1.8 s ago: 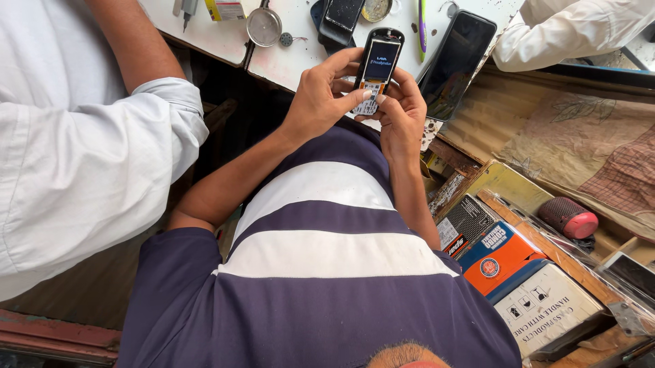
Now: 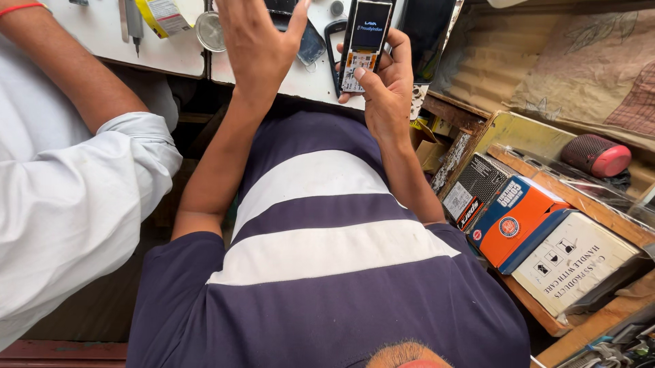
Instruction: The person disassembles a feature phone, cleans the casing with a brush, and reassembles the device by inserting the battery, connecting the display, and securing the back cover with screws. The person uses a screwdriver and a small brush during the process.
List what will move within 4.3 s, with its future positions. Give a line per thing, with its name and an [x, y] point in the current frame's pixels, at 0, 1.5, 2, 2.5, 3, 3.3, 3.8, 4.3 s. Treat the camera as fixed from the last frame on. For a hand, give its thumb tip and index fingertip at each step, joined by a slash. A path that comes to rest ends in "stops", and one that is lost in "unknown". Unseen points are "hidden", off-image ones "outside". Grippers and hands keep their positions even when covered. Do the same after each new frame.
black feature phone: [364, 43] [258, 60] [326, 254] [309, 84] [259, 26] [274, 34] [277, 29] [301, 25]
black phone front casing: [336, 56] [344, 56] [379, 46] [425, 18] [410, 189] [404, 111] [321, 26] [317, 18]
left hand: [302, 8]/outside [214, 52]/[246, 16] [260, 253]/[313, 185] [252, 98]/outside [236, 43]/outside [253, 49]/outside [282, 65]/outside [320, 71]/outside
right hand: [359, 70]/[375, 32] [343, 85]/[353, 45] [370, 62]/[381, 31] [435, 47]/outside [435, 225]/[394, 147] [454, 145]/[408, 70] [309, 94]/[330, 20] [311, 91]/[328, 14]

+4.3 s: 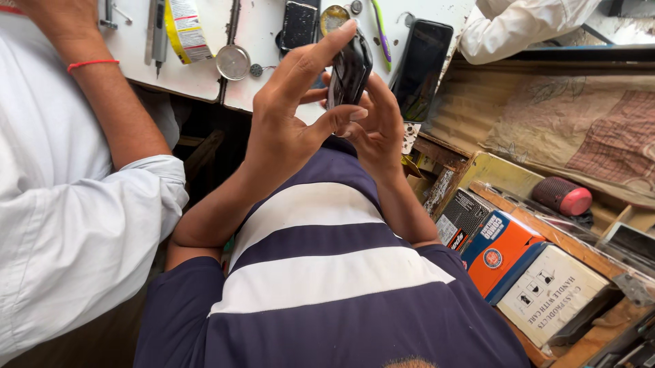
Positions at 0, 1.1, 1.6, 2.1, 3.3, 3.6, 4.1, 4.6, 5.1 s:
black feature phone: [347, 77] [353, 97] [354, 101] [355, 94] [346, 84] [363, 79] [337, 94] [337, 91] [337, 104]
left hand: [363, 117]/[338, 44] [349, 99]/[348, 81] [356, 114]/[350, 84] [345, 103]/[345, 85] [329, 92]/[328, 64] [329, 88]/[325, 64] [336, 112]/[320, 82] [346, 112]/[341, 94] [347, 125]/[339, 100]
right hand: [345, 131]/[366, 67] [350, 105]/[368, 86] [363, 105]/[378, 93] [359, 115]/[385, 93] [364, 94]/[380, 78] [387, 95]/[413, 65] [352, 106]/[363, 83] [334, 106]/[347, 88] [336, 117]/[354, 98]

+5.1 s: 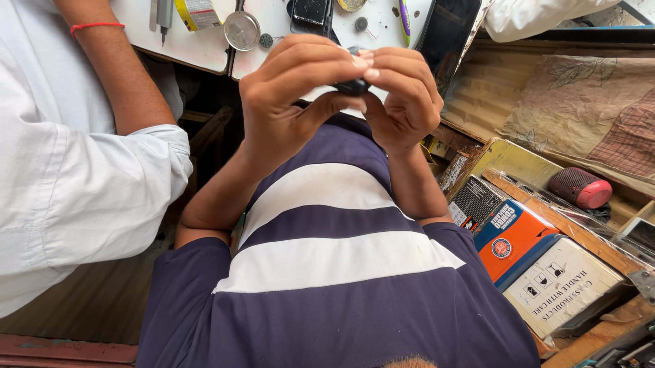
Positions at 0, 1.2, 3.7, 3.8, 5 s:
black feature phone: [353, 74] [357, 83] [309, 125] [309, 127] [310, 132]
left hand: [363, 97]/[356, 68] [367, 112]/[360, 78] [321, 96]/[332, 82] [327, 96]/[335, 85] [321, 99]/[333, 88]
right hand: [350, 89]/[371, 68] [362, 101]/[378, 86] unknown

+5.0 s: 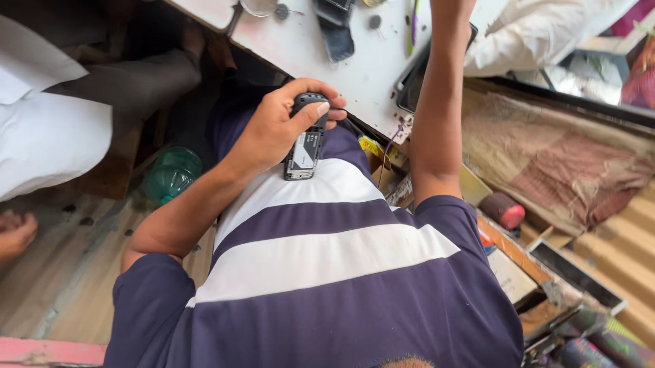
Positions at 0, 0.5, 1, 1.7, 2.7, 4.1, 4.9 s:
black feature phone: [306, 136] [306, 139] [311, 132] [318, 134] [321, 132] [320, 140] [325, 132]
grey precision screwdriver: hidden hidden hidden [376, 115] [377, 122] [378, 128] [458, 100]
left hand: [325, 105]/[337, 95] [321, 104]/[334, 94] [327, 98]/[340, 88] [342, 104]/[352, 89] [341, 107]/[356, 96] [348, 112]/[360, 105] [349, 115]/[363, 97]

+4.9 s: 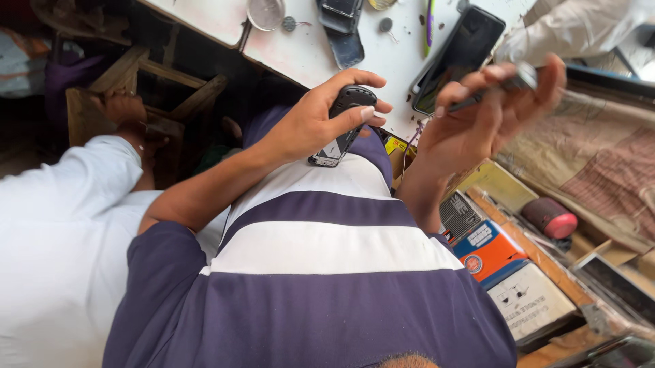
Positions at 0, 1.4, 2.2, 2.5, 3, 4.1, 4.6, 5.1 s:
black feature phone: [342, 127] [359, 117] [358, 120] [355, 119] [353, 120] [353, 121] [355, 121] [359, 124]
grey precision screwdriver: [483, 93] [436, 148] [406, 137] [404, 135] [397, 134] [400, 134] [478, 113] [474, 114]
left hand: [366, 109]/[382, 91] [379, 104]/[393, 89] [379, 105]/[392, 90] [378, 105]/[390, 90] [374, 102]/[385, 90] [374, 108]/[387, 91] [373, 135]/[394, 110] [380, 136]/[395, 120]
right hand: [493, 100]/[538, 74] [427, 159]/[483, 177] [392, 149]/[443, 166] [393, 159]/[444, 167] [392, 152]/[435, 159] [399, 153]/[445, 158] [480, 120]/[548, 123] [477, 121]/[543, 122]

